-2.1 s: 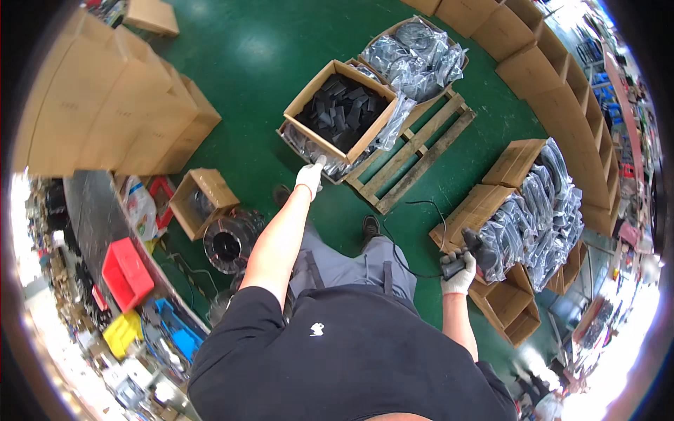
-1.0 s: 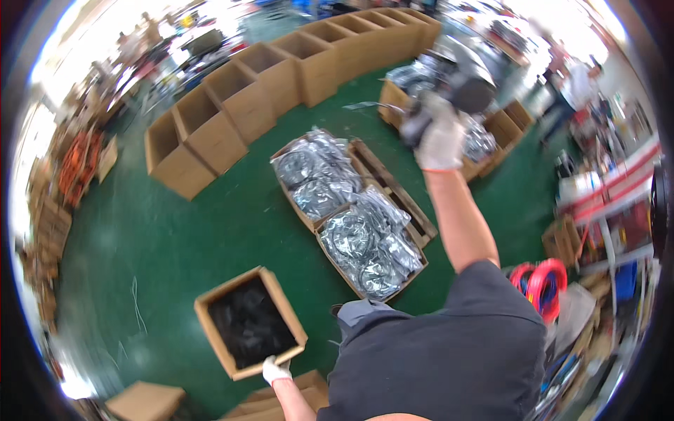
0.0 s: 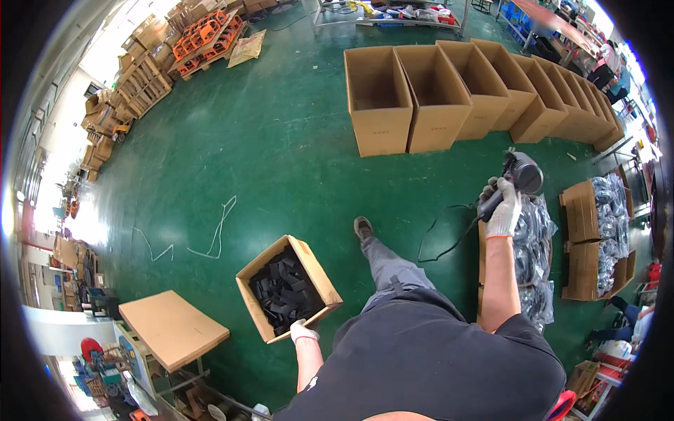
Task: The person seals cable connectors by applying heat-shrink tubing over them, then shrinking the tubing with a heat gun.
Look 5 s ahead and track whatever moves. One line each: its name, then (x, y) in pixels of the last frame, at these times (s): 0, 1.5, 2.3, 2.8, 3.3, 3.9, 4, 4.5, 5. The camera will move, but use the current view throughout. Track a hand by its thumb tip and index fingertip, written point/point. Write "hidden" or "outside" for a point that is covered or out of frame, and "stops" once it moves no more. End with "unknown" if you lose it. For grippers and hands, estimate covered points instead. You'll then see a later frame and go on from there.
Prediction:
open cardboard box of black tubing pieces: (288, 288) (238, 97) (256, 42) (281, 9) outside outside outside outside outside
dark grey corded heat gun: (516, 179) (328, 15) outside outside outside outside outside outside outside
left hand: (301, 318)/(303, 317) (233, 114)/(236, 117) (249, 51)/(250, 54) (270, 16)/(269, 20) outside outside outside outside outside
right hand: (502, 181)/(503, 179) (332, 27)/(335, 28) outside/(327, 1) outside outside outside outside outside outside

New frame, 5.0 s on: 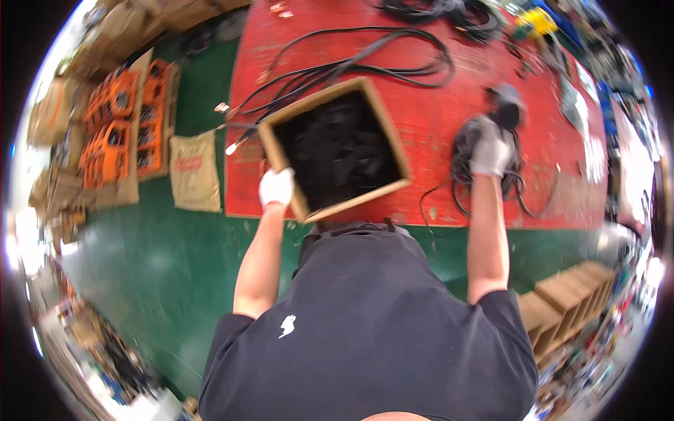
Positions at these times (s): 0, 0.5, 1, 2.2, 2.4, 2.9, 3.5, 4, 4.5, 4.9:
open cardboard box of black tubing pieces: (335, 149) (319, 151) (311, 155) (322, 154) stops
dark grey corded heat gun: (503, 111) (433, 112) (408, 113) (441, 117) (438, 112) (436, 111) (423, 105) stops
black heat-shrink tubing piece: hidden hidden hidden hidden hidden (327, 134) (260, 155) (230, 173) (198, 162) (191, 156)
black cable with copper ring lug: (281, 120) (281, 120) (281, 120) (281, 120) (281, 120) (281, 120) (281, 120) (281, 120) (272, 121) (247, 117)
left hand: (289, 170)/(283, 173) (276, 177)/(273, 178) (269, 182)/(267, 180) (338, 152)/(340, 146) (337, 143)/(337, 141) (327, 139)/(329, 129) (255, 160)/(262, 148) (229, 180)/(230, 170) (198, 168)/(199, 160) (191, 163)/(192, 153)
right hand: (484, 119)/(485, 123) (418, 127)/(424, 126) (397, 138)/(410, 130) (428, 133)/(442, 128) (425, 129)/(440, 125) (429, 133)/(446, 122) (262, 155)/(266, 143) (230, 166)/(237, 159) (242, 129)/(249, 121) (213, 128)/(218, 123)

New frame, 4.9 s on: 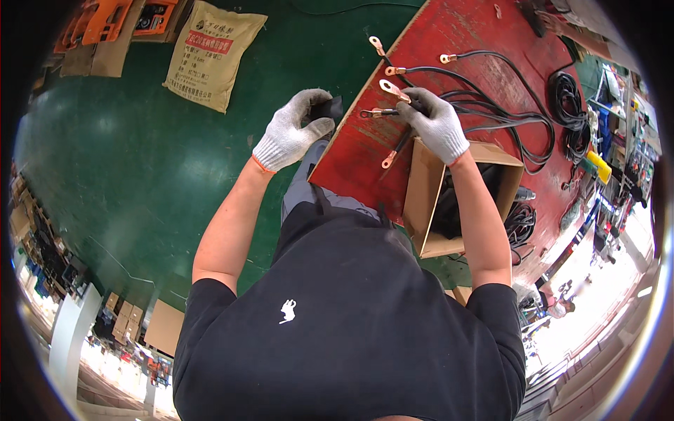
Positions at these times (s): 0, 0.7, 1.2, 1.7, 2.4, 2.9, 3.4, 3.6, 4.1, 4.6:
black heat-shrink tubing piece: (326, 108) (396, 140) (396, 167) (392, 164) (397, 167) (382, 157) (393, 150) (403, 143) (389, 127) (385, 127)
black cable with copper ring lug: (421, 105) (474, 171) (462, 180) (451, 180) (437, 177) (435, 169) (433, 164) (443, 157) (434, 137) (432, 134)
left hand: (327, 123)/(325, 99) (386, 156)/(395, 129) (387, 183)/(391, 156) (385, 178)/(389, 148) (400, 182)/(406, 156) (384, 141)/(387, 147) (395, 133)/(394, 140) (406, 130)/(402, 130) (384, 115)/(382, 120) (393, 151)/(393, 108)
right hand: (400, 106)/(399, 96) (463, 176)/(457, 149) (445, 184)/(444, 163) (428, 181)/(432, 157) (418, 181)/(416, 163) (415, 173)/(415, 152) (414, 166)/(414, 148) (425, 154)/(425, 136) (413, 132)/(406, 123) (412, 132)/(400, 118)

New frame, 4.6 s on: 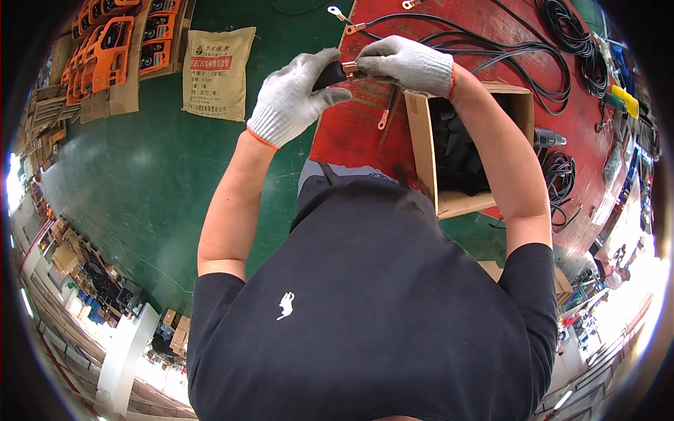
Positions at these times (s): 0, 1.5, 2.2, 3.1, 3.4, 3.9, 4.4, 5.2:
black heat-shrink tubing piece: (331, 75) (349, 74) (341, 73) (362, 67) (354, 75) (351, 84) (344, 99) (344, 108)
black cable with copper ring lug: (384, 67) (390, 69) (382, 64) (387, 63) (381, 69) (379, 75) (374, 90) (373, 98)
left hand: (347, 95)/(333, 56) (352, 83)/(350, 60) (322, 74)/(329, 68) (333, 68)/(341, 62) (327, 68)/(335, 71) (325, 75)/(335, 80) (322, 96)/(331, 99) (323, 106)/(334, 108)
right hand: (365, 73)/(351, 64) (369, 81)/(355, 63) (368, 69)/(363, 63) (386, 58)/(382, 56) (369, 68)/(364, 65) (360, 76)/(359, 69) (362, 104)/(348, 81) (361, 111)/(349, 87)

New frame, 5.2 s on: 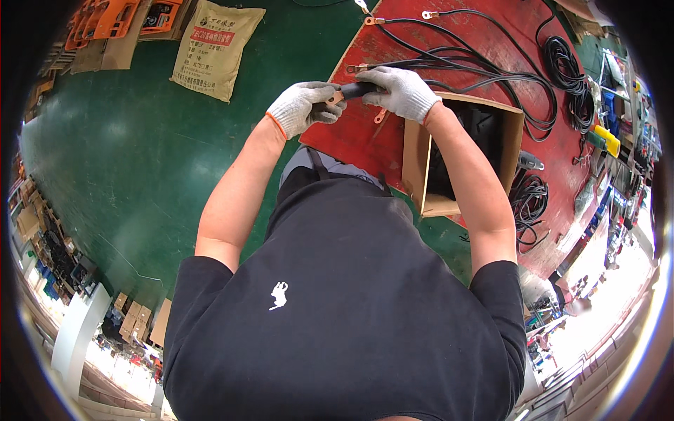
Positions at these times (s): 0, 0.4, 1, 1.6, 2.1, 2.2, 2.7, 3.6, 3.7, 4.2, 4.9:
black heat-shrink tubing piece: (357, 89) (354, 91) (343, 100) (347, 95) (347, 95) (347, 95) (347, 95) hidden hidden hidden hidden
left hand: (332, 86)/(340, 91) (332, 89)/(339, 93) (326, 101)/(328, 103) (293, 123)/(293, 126) (289, 166)/(284, 162) (292, 166)/(288, 162) (292, 185)/(286, 179) (383, 247)/(379, 236) (394, 246)/(389, 236) (459, 293)/(458, 285) (489, 292)/(488, 286)
right hand: (367, 99)/(360, 75) (365, 99)/(356, 77) (444, 151)/(455, 138) (459, 223)/(468, 219) (368, 260)/(364, 265) (358, 263)/(356, 264) (363, 260)/(365, 255) (380, 298)/(378, 294) (387, 301)/(386, 295) (381, 313)/(379, 311) (463, 329)/(463, 326)

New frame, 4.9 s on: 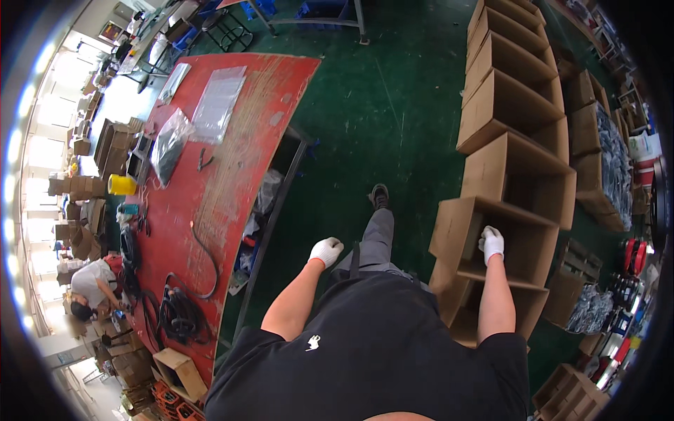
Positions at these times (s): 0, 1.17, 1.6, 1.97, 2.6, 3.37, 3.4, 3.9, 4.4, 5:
left hand: (341, 246)/(337, 244) (332, 54)/(332, 61) (300, 43)/(300, 48) (267, 29)/(270, 34) (212, 48)/(215, 52) (196, 65)/(202, 67) (198, 63)/(203, 65) (238, 40)/(242, 43) (331, 29)/(332, 30) (416, 34)/(417, 35)
right hand: (485, 228)/(481, 228) (420, 23)/(420, 25) (350, 1)/(349, 3) outside (208, 9)/(207, 11) (183, 53)/(184, 56) (182, 56)/(183, 58) (173, 80)/(173, 85) (149, 103)/(144, 111) (261, 123)/(259, 133)

